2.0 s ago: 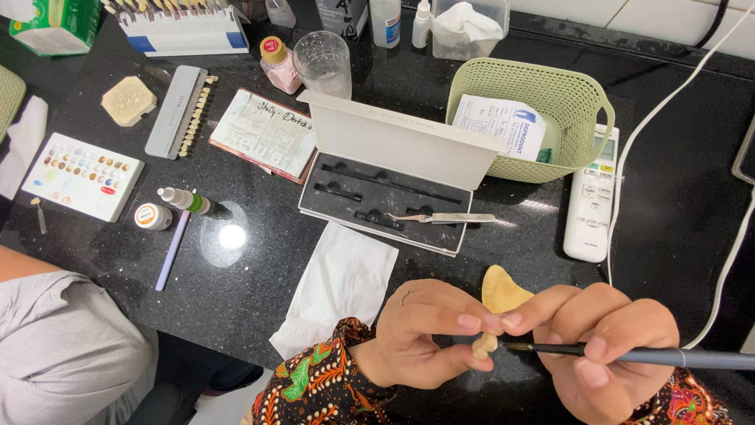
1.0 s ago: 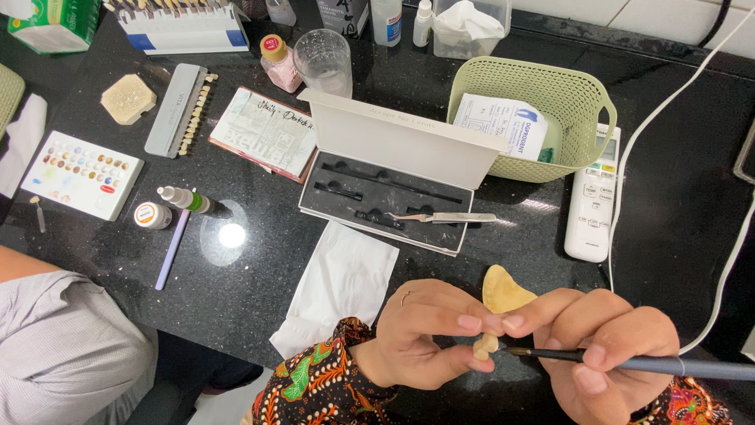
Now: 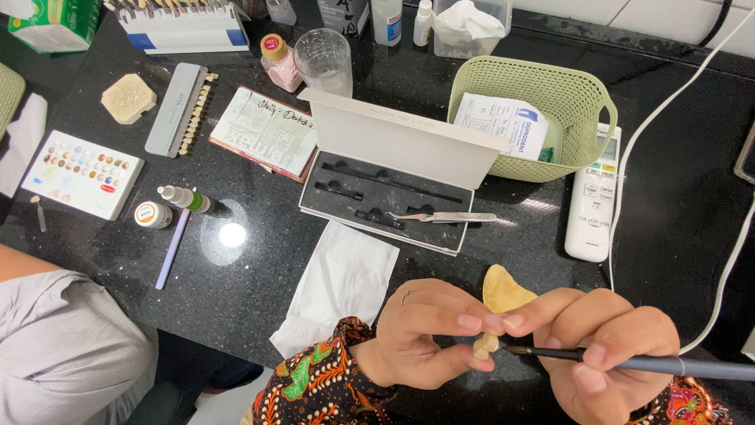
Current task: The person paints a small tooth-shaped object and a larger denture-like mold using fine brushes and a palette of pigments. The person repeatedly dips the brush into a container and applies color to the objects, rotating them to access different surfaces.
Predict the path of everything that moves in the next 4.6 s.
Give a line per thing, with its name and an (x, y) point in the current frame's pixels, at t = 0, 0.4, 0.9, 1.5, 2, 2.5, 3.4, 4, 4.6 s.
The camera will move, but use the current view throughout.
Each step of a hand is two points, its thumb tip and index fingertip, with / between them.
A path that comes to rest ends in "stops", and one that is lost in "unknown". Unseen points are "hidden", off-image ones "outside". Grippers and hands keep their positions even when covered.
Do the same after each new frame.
fine brush with blue-gray handle: (649, 364) (650, 365) (649, 365) (650, 365) (651, 365) (648, 379) (618, 396) stops
right hand: (583, 359)/(599, 347) (582, 360)/(598, 348) (577, 359)/(595, 348) (579, 355)/(597, 348) (580, 362)/(598, 351) (585, 365)/(603, 353) (564, 373)/(585, 363) stops

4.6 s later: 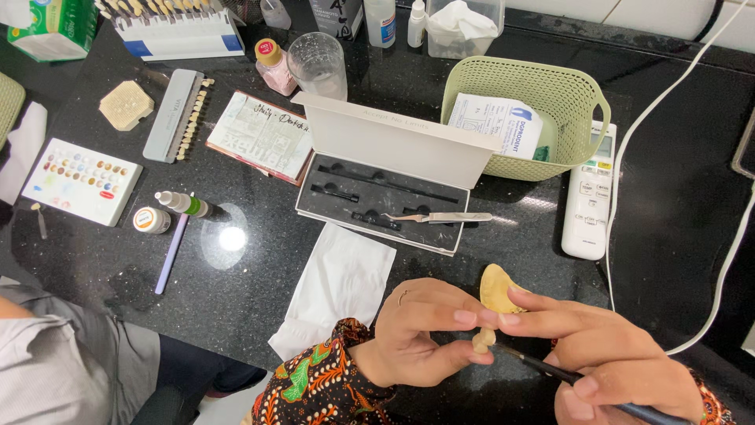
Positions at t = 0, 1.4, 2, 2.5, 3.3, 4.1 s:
small tooth-shaped dental crown: (483, 340) (482, 294) (507, 299) (506, 306) (500, 274) (496, 261)
yellow denture mold: (499, 289) (499, 289) (500, 294) (492, 309) (499, 273) (500, 269)
fine brush with blue-gray handle: (611, 397) (562, 352) (549, 337) (568, 345) (563, 339) (557, 327)
left hand: (491, 358)/(468, 317) (481, 307)/(479, 263) (498, 310)/(507, 276) (502, 323)/(515, 287) (495, 287)/(503, 267) (485, 267)/(498, 252)
right hand: (559, 368)/(581, 366) (519, 332)/(539, 286) (511, 317)/(514, 289) (512, 313)/(503, 287) (517, 295)/(513, 266) (510, 285)/(506, 261)

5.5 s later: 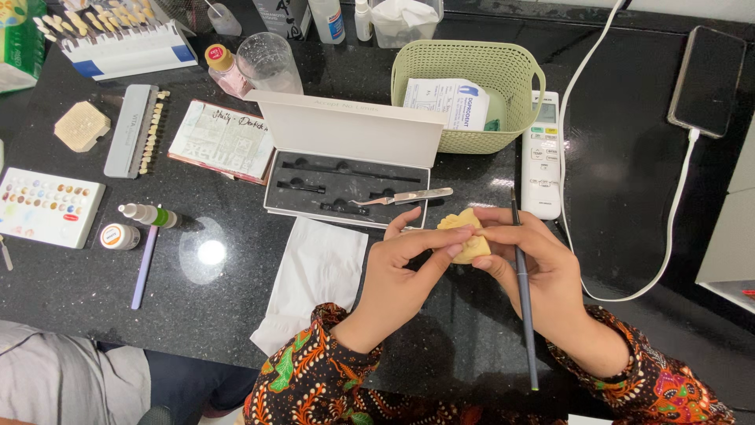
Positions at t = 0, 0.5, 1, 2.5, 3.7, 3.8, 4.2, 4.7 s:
yellow denture mold: (465, 237) (464, 239) (464, 239) (475, 256) (477, 280) stops
fine brush with blue-gray handle: (524, 289) (524, 292) (524, 292) (541, 311) (535, 324) stops
left hand: (456, 249)/(467, 240) (456, 249)/(461, 237) (457, 249)/(463, 239) (480, 292)/(490, 270) (470, 302)/(485, 283) (470, 303)/(485, 284) (470, 302)/(486, 286) (481, 318)/(486, 291)
right hand: (478, 259)/(477, 233) (479, 260)/(477, 234) (478, 259)/(477, 233) (495, 285)/(493, 256) (479, 311)/(494, 274) (479, 312)/(494, 275) (476, 314)/(493, 277) (486, 314)/(495, 275)

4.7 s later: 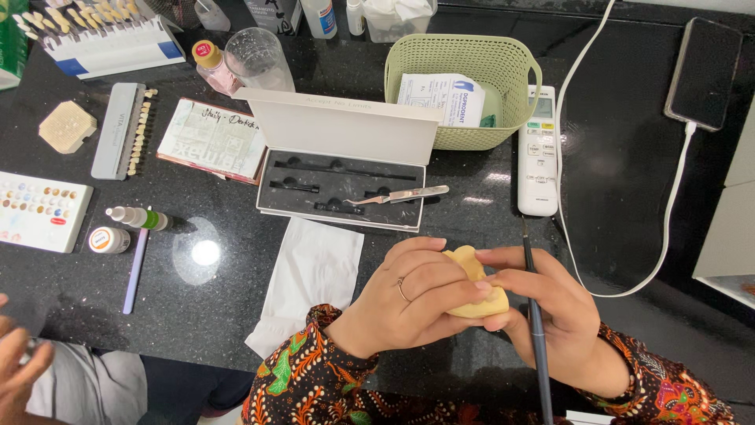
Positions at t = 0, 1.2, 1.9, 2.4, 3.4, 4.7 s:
yellow denture mold: (477, 284) (279, 194) (236, 172) (234, 160) (26, 289) (164, 175)
fine brush with blue-gray handle: (536, 321) (453, 291) hidden hidden (445, 252) (445, 252)
left hand: (480, 317)/(484, 291) (306, 194)/(264, 177) (251, 167)/(216, 163) (248, 154)/(216, 148) (43, 279)/outside (179, 174)/(146, 164)
right hand: (484, 314)/(493, 273) (462, 272)/(449, 245) (199, 2)/outside outside outside outside

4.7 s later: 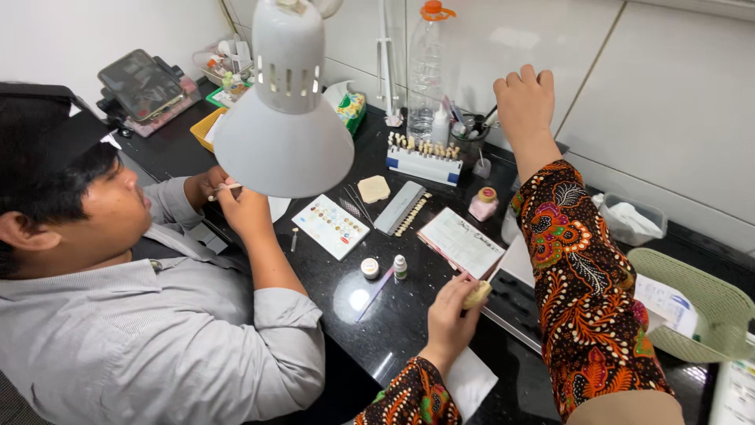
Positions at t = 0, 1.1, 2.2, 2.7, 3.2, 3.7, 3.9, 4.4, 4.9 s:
yellow denture mold: (475, 295) (511, 337) (547, 336) outside outside outside outside outside outside
black brush with orange bristles: hidden (537, 109) outside outside outside outside outside outside outside
left hand: (481, 299)/(474, 284) (513, 343)/(510, 324) (553, 335)/(551, 326) outside outside outside outside outside outside
right hand: (505, 92)/(506, 97) (546, 80)/(549, 81) outside outside outside outside outside outside outside

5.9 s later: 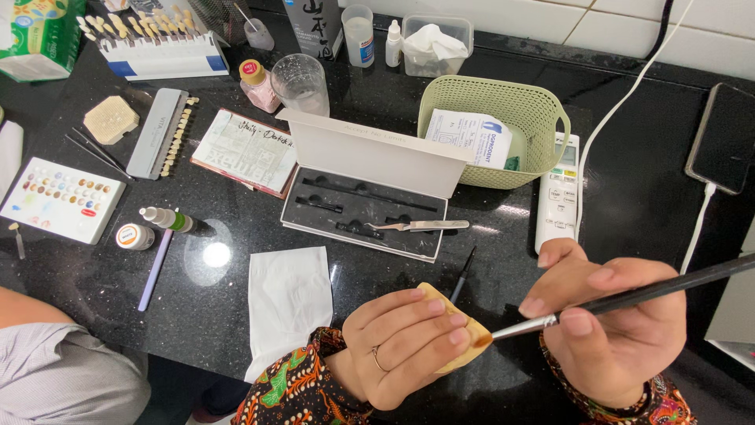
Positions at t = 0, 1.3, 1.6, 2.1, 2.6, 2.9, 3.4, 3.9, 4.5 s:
yellow denture mold: (459, 335) (462, 329) (462, 329) (464, 330) (463, 331) (464, 331) (466, 331) (460, 343) (469, 350)
black brush with orange bristles: (622, 300) (625, 318) (626, 322) (628, 287) (627, 293) (646, 328) (627, 317) (671, 297) (670, 335)
left hand: (478, 337)/(468, 330) (480, 334)/(465, 326) (477, 335)/(465, 326) (479, 332)/(468, 329) (472, 334)/(467, 329) (468, 334)/(465, 326) (476, 336)/(469, 329) (484, 354)/(468, 330) (483, 362)/(472, 341)
right hand: (579, 304)/(604, 278) (582, 313)/(622, 277) (586, 318)/(624, 281) (584, 295)/(612, 270) (588, 298)/(608, 275) (614, 323)/(660, 288) (590, 314)/(627, 277) (659, 294)/(679, 266) (666, 348)/(660, 311)

